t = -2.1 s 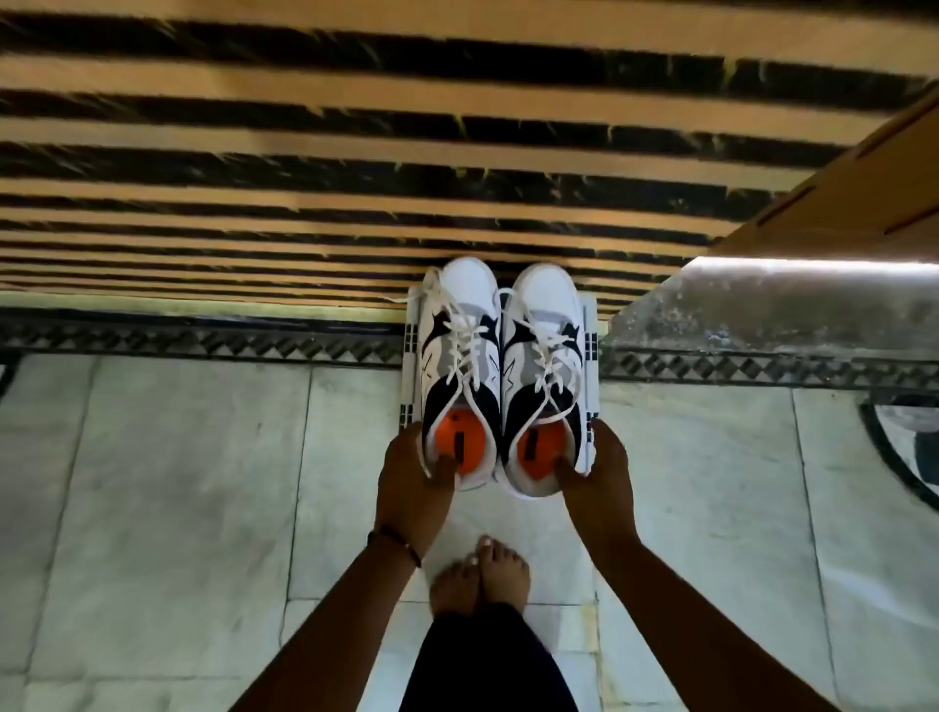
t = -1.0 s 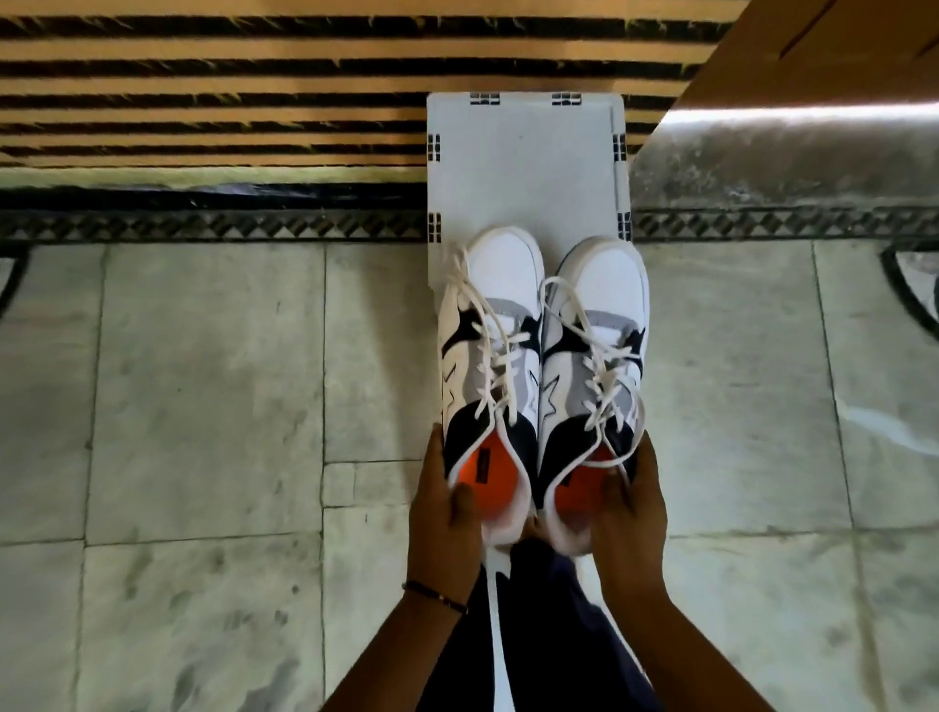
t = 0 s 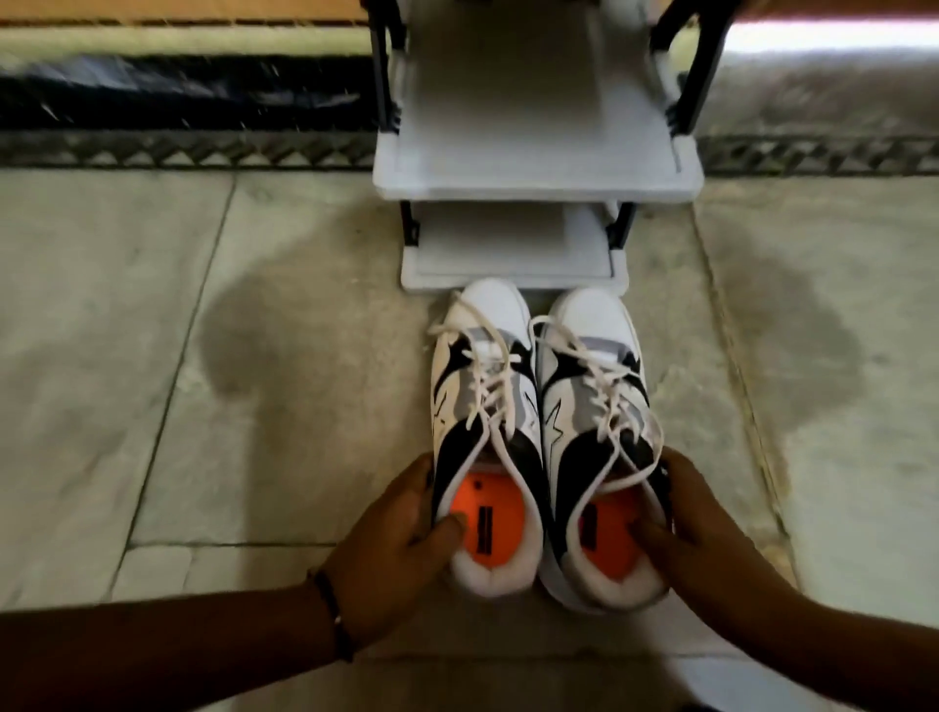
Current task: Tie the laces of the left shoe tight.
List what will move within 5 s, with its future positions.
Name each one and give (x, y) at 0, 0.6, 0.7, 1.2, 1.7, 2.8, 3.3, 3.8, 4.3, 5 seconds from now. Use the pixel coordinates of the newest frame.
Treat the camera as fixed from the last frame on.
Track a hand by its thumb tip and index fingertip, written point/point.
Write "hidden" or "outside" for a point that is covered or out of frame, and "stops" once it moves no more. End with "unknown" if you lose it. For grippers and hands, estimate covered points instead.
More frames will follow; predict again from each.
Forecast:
left hand: (478, 510)/(490, 440) (482, 413)/(502, 387) (478, 392)/(504, 388) (515, 282)/(544, 302) (502, 344)/(522, 368) (480, 417)/(480, 416) (475, 379)/(485, 430) (399, 276)/(416, 287) (426, 369)/(426, 331) (475, 365)/(487, 366)
right hand: (624, 510)/(622, 449) (491, 445)/(540, 436) (483, 420)/(517, 424) (458, 433)/(464, 420) (505, 353)/(502, 355) (502, 334)/(487, 357) (514, 348)/(498, 365) (577, 265)/(587, 307) (539, 328)/(532, 253) (500, 352)/(496, 358)

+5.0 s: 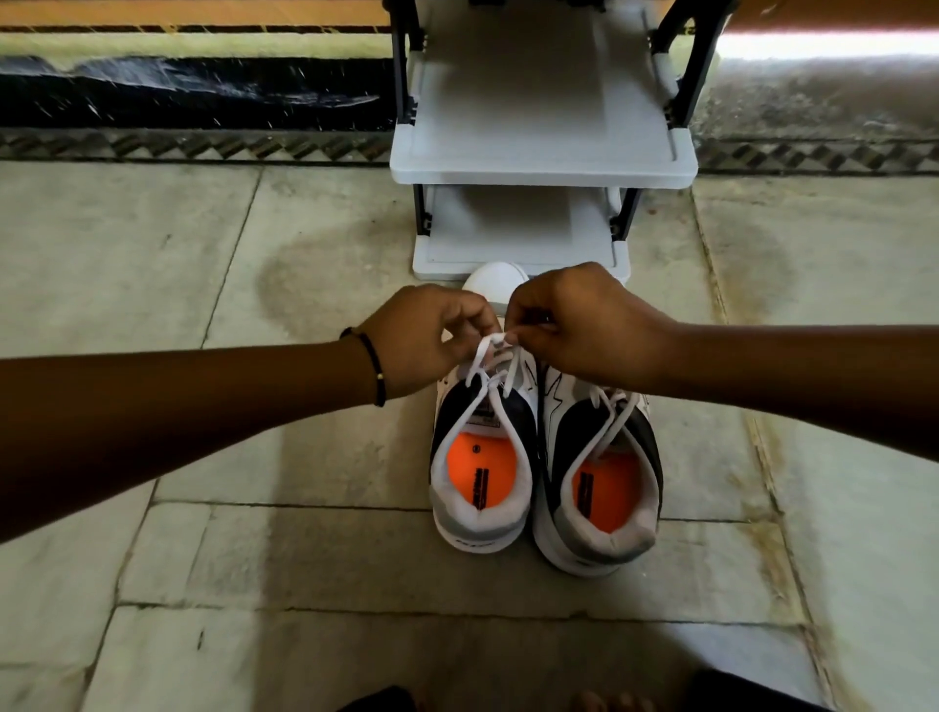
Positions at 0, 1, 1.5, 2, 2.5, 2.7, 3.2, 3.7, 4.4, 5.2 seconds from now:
left hand: (486, 339)/(497, 340) (420, 365)/(423, 375) (452, 333)/(467, 358) (463, 320)/(487, 325) (493, 357)/(492, 340) (492, 360)/(483, 351) (499, 365)/(492, 332) (497, 355)/(487, 346) (493, 343)/(484, 353) (497, 361)/(502, 340)
right hand: (509, 325)/(506, 332) (584, 383)/(545, 387) (517, 338)/(518, 372) (498, 327)/(483, 331) (502, 340)/(487, 323) (504, 343)/(501, 332) (499, 351)/(493, 331) (501, 392)/(484, 367) (495, 365)/(477, 335) (502, 356)/(492, 358)

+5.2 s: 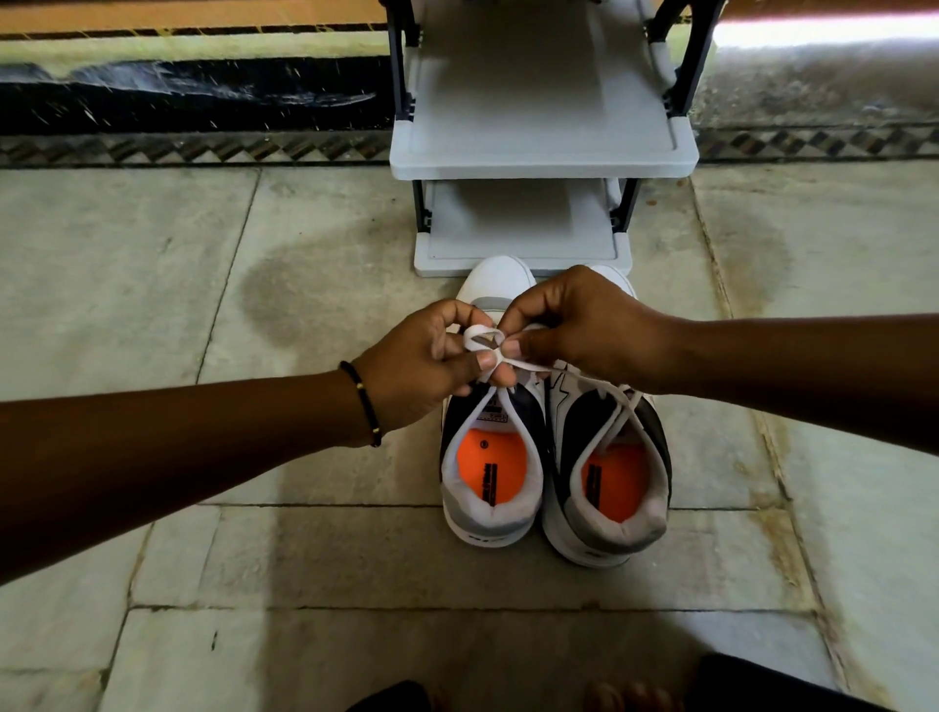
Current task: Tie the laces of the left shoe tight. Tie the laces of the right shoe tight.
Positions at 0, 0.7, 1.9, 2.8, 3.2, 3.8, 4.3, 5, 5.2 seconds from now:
left hand: (497, 352)/(501, 330) (491, 345)/(499, 342) (500, 384)/(506, 334) (473, 351)/(493, 346) (482, 362)/(501, 357) (447, 357)/(439, 356) (426, 354)/(420, 356) (572, 456)/(566, 350) (564, 443)/(556, 396)
right hand: (502, 347)/(492, 348) (501, 354)/(498, 362) (504, 379)/(505, 372) (498, 357)/(518, 342) (495, 358)/(506, 351) (544, 384)/(529, 386) (565, 384)/(567, 398) (612, 395)/(627, 369) (621, 421)/(632, 397)

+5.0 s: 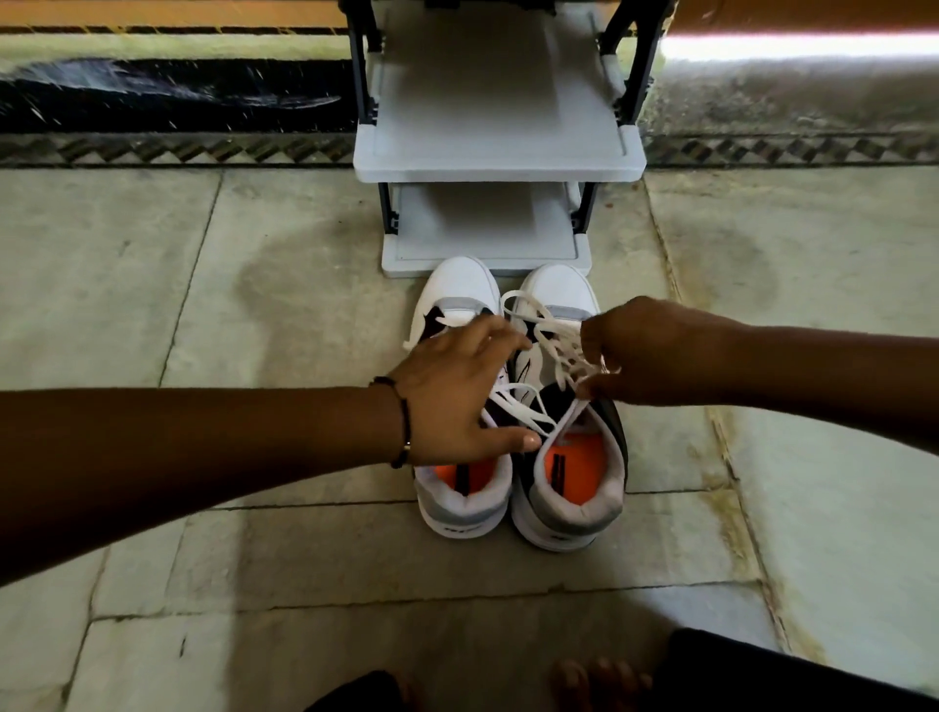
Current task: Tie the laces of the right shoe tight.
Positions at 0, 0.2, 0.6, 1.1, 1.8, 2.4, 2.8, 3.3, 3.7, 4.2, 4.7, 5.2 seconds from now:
left hand: (533, 444)/(528, 345) (526, 433)/(520, 390) (505, 426)/(505, 382) (545, 363)/(562, 347) (545, 346)/(536, 363) (567, 360)/(581, 384) (575, 375)/(586, 387) (575, 372)/(592, 367) (569, 308)/(573, 316) (512, 299)/(518, 276) (548, 329)/(576, 338) (467, 340)/(474, 363)
right hand: (571, 387)/(585, 362) (580, 411)/(590, 388) (577, 386)/(599, 380) (668, 241)/(658, 237) (581, 358)/(585, 368) (572, 351)/(568, 371) (581, 389)/(603, 389) (594, 371)/(600, 357) (597, 347)/(605, 341) (600, 345)/(604, 328) (612, 340)/(597, 305) (656, 378)/(630, 388)

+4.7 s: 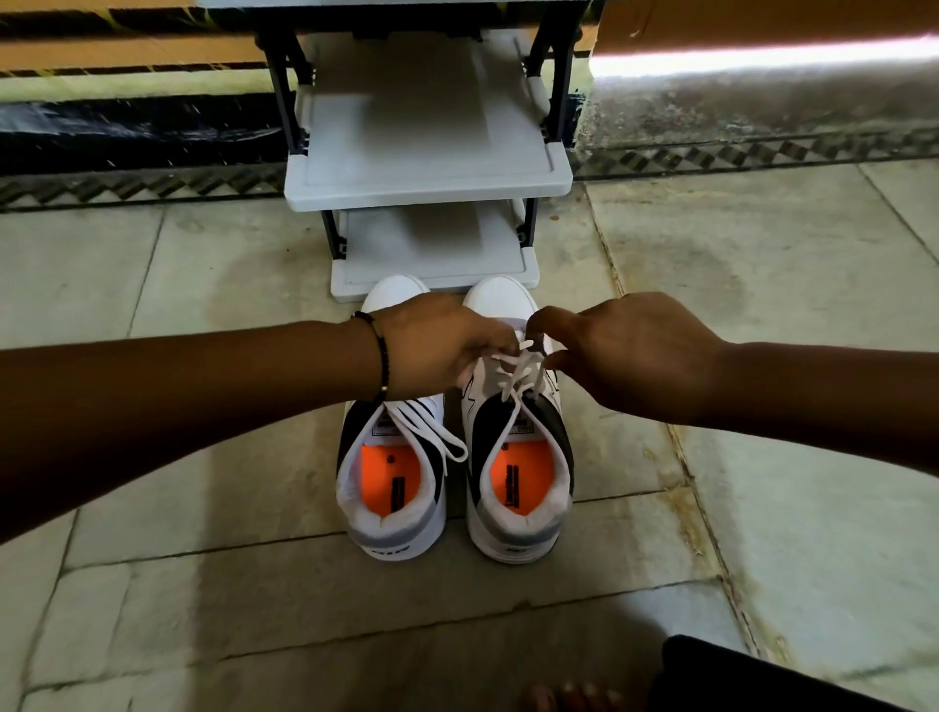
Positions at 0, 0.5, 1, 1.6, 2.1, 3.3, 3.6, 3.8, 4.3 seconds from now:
left hand: (486, 345)/(515, 351) (411, 361)/(417, 384) (419, 363)/(428, 376) (507, 348)/(530, 351) (511, 363)/(530, 362) (518, 355)/(502, 356) (512, 356)/(504, 357) (525, 358)/(513, 352) (519, 368)/(506, 340)
right hand: (548, 351)/(532, 317) (598, 384)/(576, 396) (596, 403)/(590, 427) (534, 327)/(526, 349) (529, 358)/(504, 346) (512, 384)/(507, 364) (519, 366)/(524, 369) (514, 367)/(510, 364) (527, 369)/(523, 379)

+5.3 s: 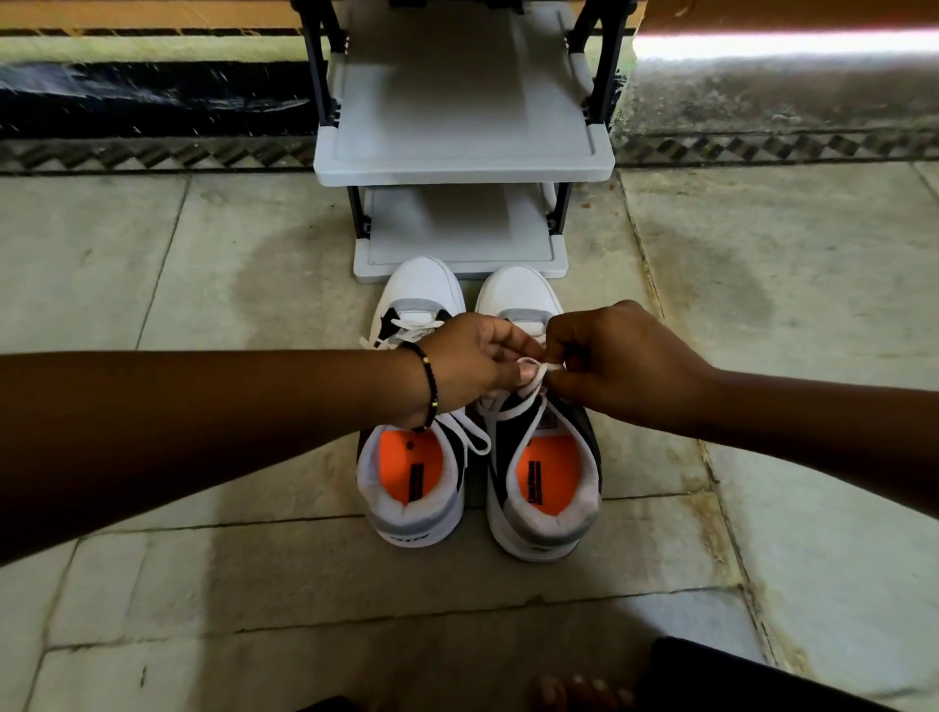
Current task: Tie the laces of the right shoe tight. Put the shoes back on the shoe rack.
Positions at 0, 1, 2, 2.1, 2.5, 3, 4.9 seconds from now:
white and black sneaker with orange insole: (412, 402) (412, 402) (414, 383) (411, 376) (394, 377) hidden outside
white and black sneaker with orange insole: (537, 411) (528, 404) (517, 394) (517, 393) (517, 386) hidden outside
left hand: (532, 370)/(543, 356) (478, 355)/(477, 336) (408, 416)/(397, 367) (400, 404)/(405, 365) (377, 411)/(375, 388) unknown
right hand: (546, 369)/(566, 372) (597, 389)/(566, 368) (531, 449)/(543, 359) (533, 444)/(548, 363) (542, 405)/(558, 356) unknown

